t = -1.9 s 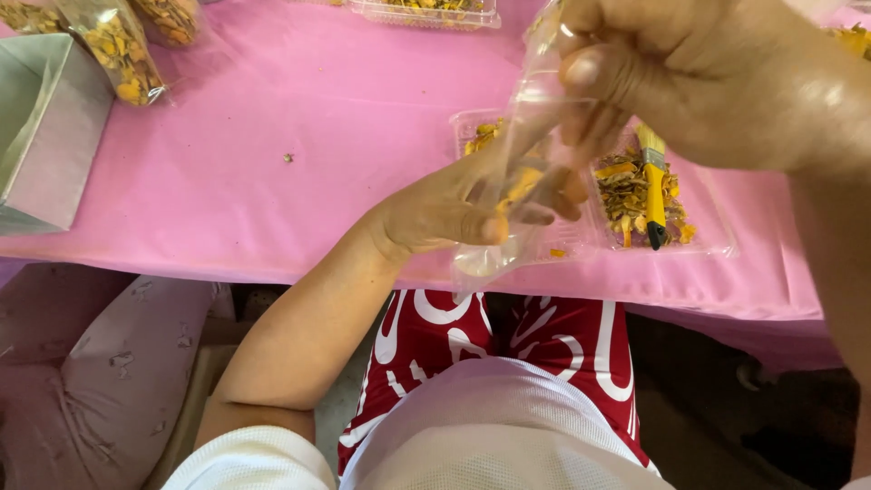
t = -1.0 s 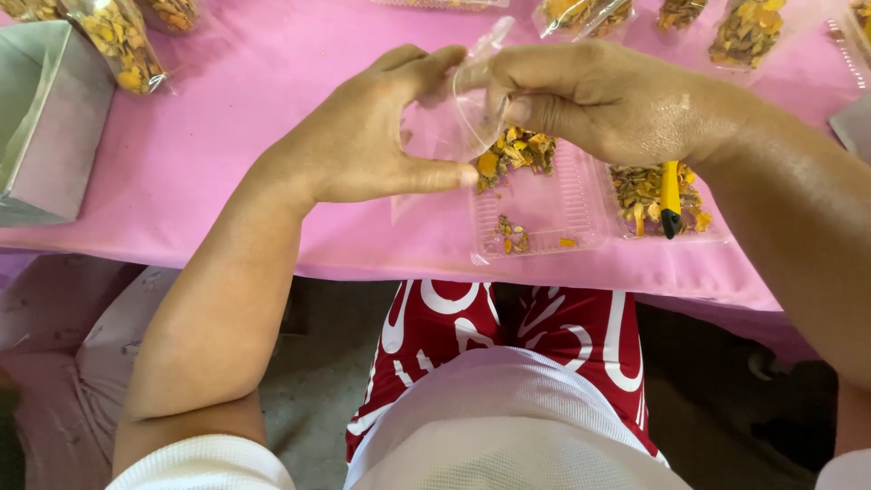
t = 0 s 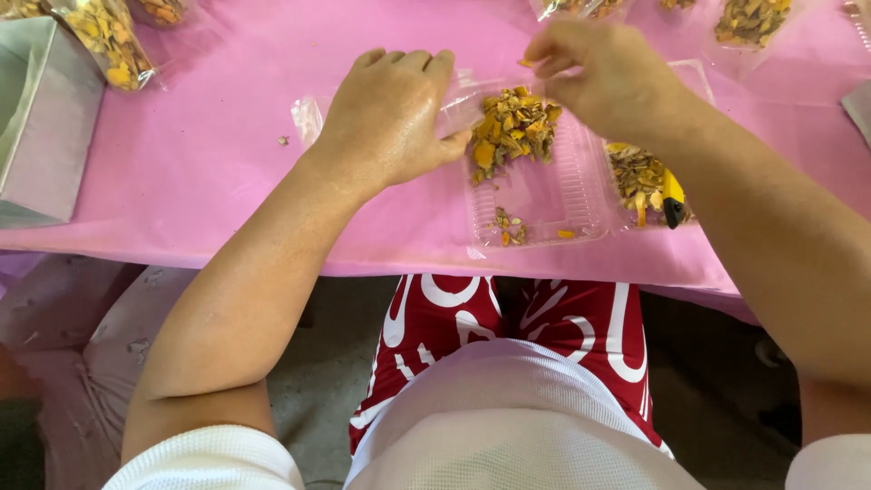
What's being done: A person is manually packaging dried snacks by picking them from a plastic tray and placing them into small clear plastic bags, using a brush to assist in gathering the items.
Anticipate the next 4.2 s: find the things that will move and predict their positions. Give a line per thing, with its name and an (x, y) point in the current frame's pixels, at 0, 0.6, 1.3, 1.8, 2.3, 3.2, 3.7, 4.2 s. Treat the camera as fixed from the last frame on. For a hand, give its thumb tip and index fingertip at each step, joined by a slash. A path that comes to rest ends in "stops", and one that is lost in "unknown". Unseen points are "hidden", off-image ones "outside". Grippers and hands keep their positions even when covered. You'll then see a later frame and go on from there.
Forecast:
small clear plastic zip bag: (456, 106) (476, 106) (499, 65) (490, 58) (495, 57) (486, 40) (482, 40) (469, 67)
bunch of dried yellow slices: (513, 128) (519, 133) (506, 119) (506, 119) (556, 9) (509, 140) (509, 140) (520, 75)
left hand: (469, 125)/(438, 89) (485, 145)/(475, 55) (517, 119)/outside (513, 112)/outside (514, 117)/outside (519, 85)/outside (497, 90)/outside (488, 117)/outside
right hand: (531, 94)/(523, 65) (534, 118)/(527, 115) (538, 30)/(533, 18) (523, 132)/(518, 144) (586, 19)/outside outside (508, 160)/(467, 136) (537, 96)/(521, 69)

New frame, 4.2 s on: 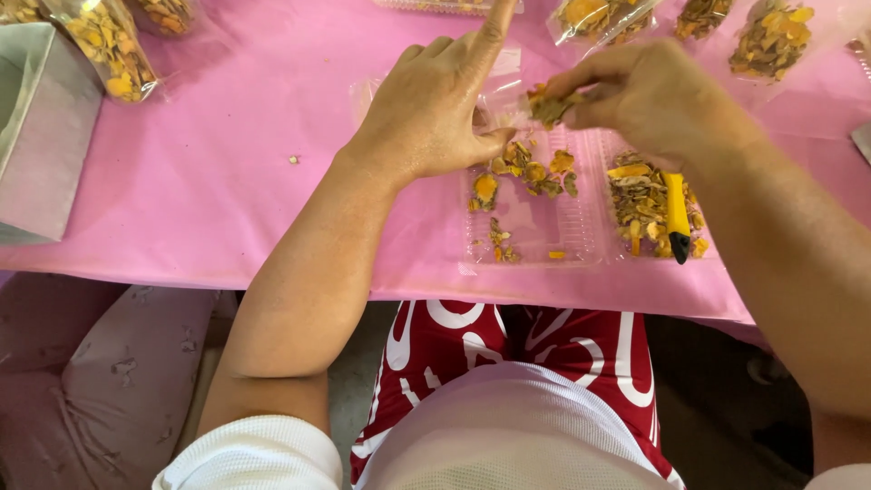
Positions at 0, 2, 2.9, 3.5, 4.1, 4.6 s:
small clear plastic zip bag: (493, 93) (470, 101) (472, 83) (507, 63) (475, 71) (464, 74)
bunch of dried yellow slices: (550, 105) (527, 172) stops
left hand: (507, 141)/outside (440, 39)/outside (428, 90)/(547, 18) (501, 131)/(529, 40) (499, 135)/(496, 40) (464, 126)/(464, 21)
right hand: (562, 124)/(545, 96) (514, 70)/(537, 34) (508, 54)/(511, 67) (529, 56)/(505, 65) (490, 117)/(464, 114) (583, 180)/(502, 155)

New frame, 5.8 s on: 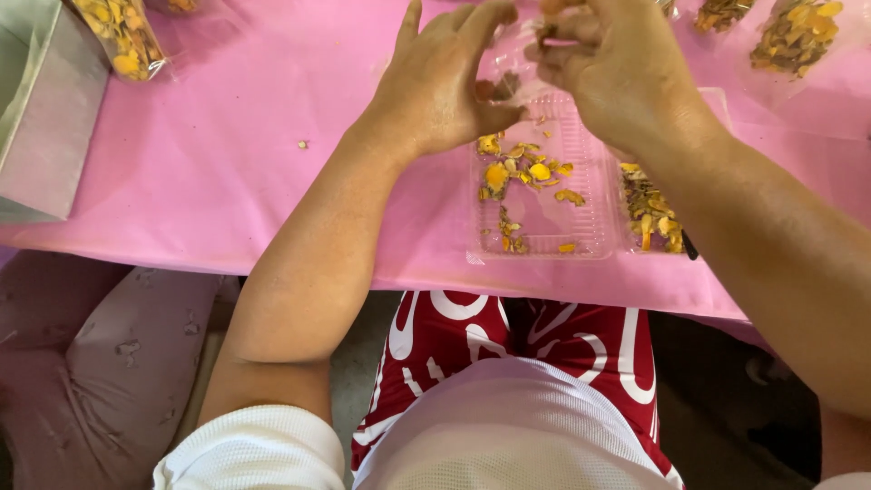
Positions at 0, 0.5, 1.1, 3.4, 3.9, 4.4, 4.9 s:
small clear plastic zip bag: (506, 65) (440, 53) (464, 29) (509, 49) (509, 54) (519, 82) (545, 78)
bunch of dried yellow slices: (547, 16) (522, 168) (522, 168) (522, 168) (522, 168) (548, 192) (633, 71)
left hand: (517, 116)/(514, 30) (501, 7)/(466, 25) (517, 37)/(441, 45) (507, 97)/outside (504, 106)/outside (512, 134)/(529, 21) (547, 148)/(559, 28)
right hand: (545, 66)/(538, 16) (548, 80)/(532, 71) (538, 150)/(502, 126) (603, 64)/(582, 83) (585, 60)/(564, 73) (558, 177)/(531, 177) (614, 92)/(604, 67)

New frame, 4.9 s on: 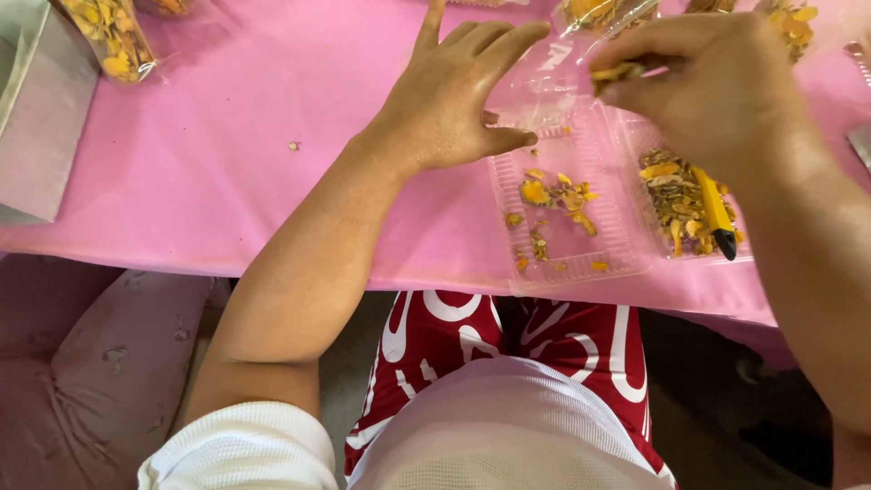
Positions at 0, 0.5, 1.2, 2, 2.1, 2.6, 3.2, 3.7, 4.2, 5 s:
small clear plastic zip bag: (531, 82) (524, 74) (471, 53) (512, 66) (516, 71) (521, 81) (528, 81) (534, 87) (538, 99) (505, 67)
bunch of dried yellow slices: (615, 75) (555, 201) (543, 199) (537, 179) (535, 181) (524, 185) (540, 181) (556, 174) (580, 93) (523, 65)
left hand: (534, 150)/(543, 33) (545, 120)/(539, 12) (526, 58)/(474, 30) (513, 120)/(510, 8) (512, 122)/(513, 15) (515, 132)/(532, 18) (518, 135)/(535, 28) (525, 145)/(545, 38) (548, 159)/(559, 42) unknown
right hand: (597, 95)/(587, 70) (588, 35)/(558, 29) (577, 202)/(524, 196) (545, 189)/(528, 174) (542, 190)/(529, 174) (537, 193)/(517, 186) (554, 185)/(532, 184) (557, 188)/(554, 189) (584, 100)/(570, 90) (596, 200)/(571, 156)

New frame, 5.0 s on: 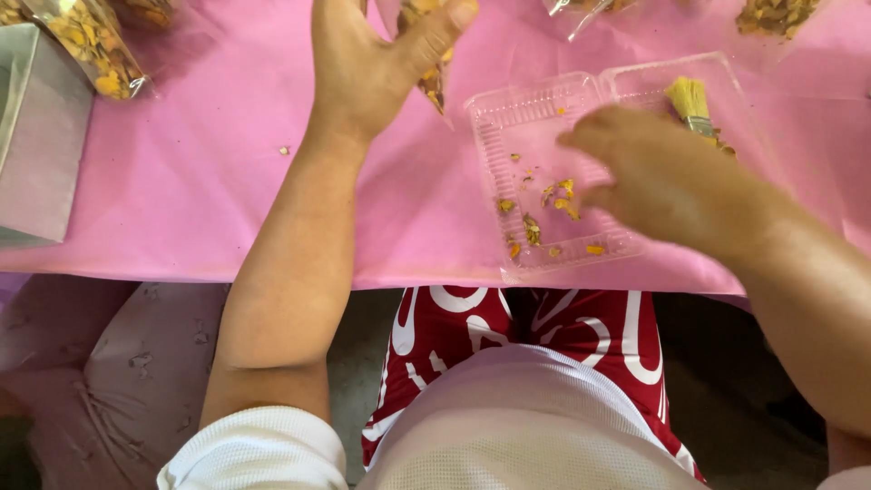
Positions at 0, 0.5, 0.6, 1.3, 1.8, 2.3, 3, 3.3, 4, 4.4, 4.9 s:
small clear plastic zip bag: (478, 53) (446, 30) (439, 25) (449, 35) (456, 36) (460, 37) (466, 31) stops
clear plastic clamshell tray: (623, 163) (620, 154) (610, 157) (628, 145) stops
bunch of dried yellow slices: (488, 53) (443, 37) (434, 33) (439, 38) (443, 44) (445, 45) stops
right hand: (588, 183)/(560, 139) (584, 117)/(545, 115) (566, 105)/(530, 94) (519, 188)/(487, 179) (530, 203)/(522, 216) (585, 196)/(561, 220) (548, 195)/(519, 206) (521, 164)/(503, 147) (521, 165)/(514, 162) (537, 147)/(512, 113) (522, 170)/(516, 172)

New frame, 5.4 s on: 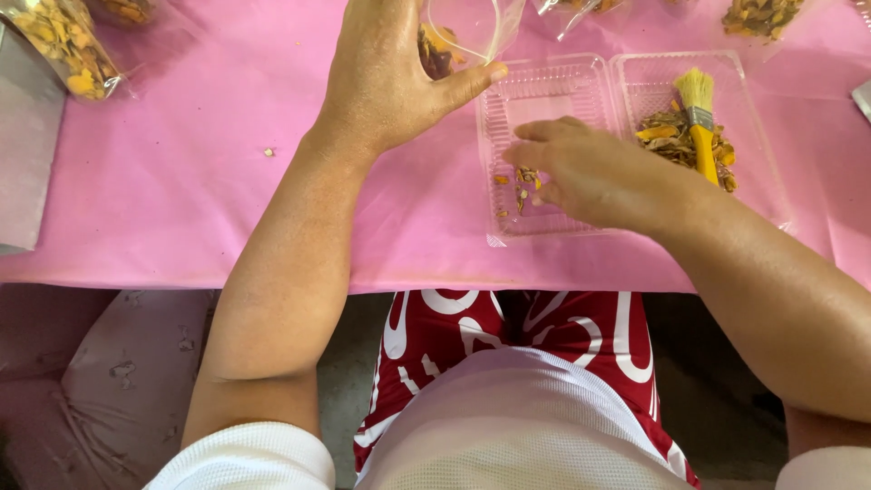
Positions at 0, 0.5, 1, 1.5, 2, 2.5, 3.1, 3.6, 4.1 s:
small clear plastic zip bag: (463, 34) (481, 41) (511, 62) (467, 33) (461, 32) (474, 41) (487, 33) (494, 37) (486, 42)
bunch of dried yellow slices: (438, 50) (447, 62) (476, 83) (460, 51) (452, 46) (458, 56) (463, 61) (472, 70) (472, 60)
left hand: (498, 72)/outside (502, 98)/outside (527, 124)/outside (516, 61)/outside (508, 59)/outside (517, 84)/outside (521, 99)/outside (535, 104)/outside (537, 96)/outside
right hand: (544, 194)/(506, 160) (540, 181)/(528, 193) (560, 43)/(541, 28) unknown

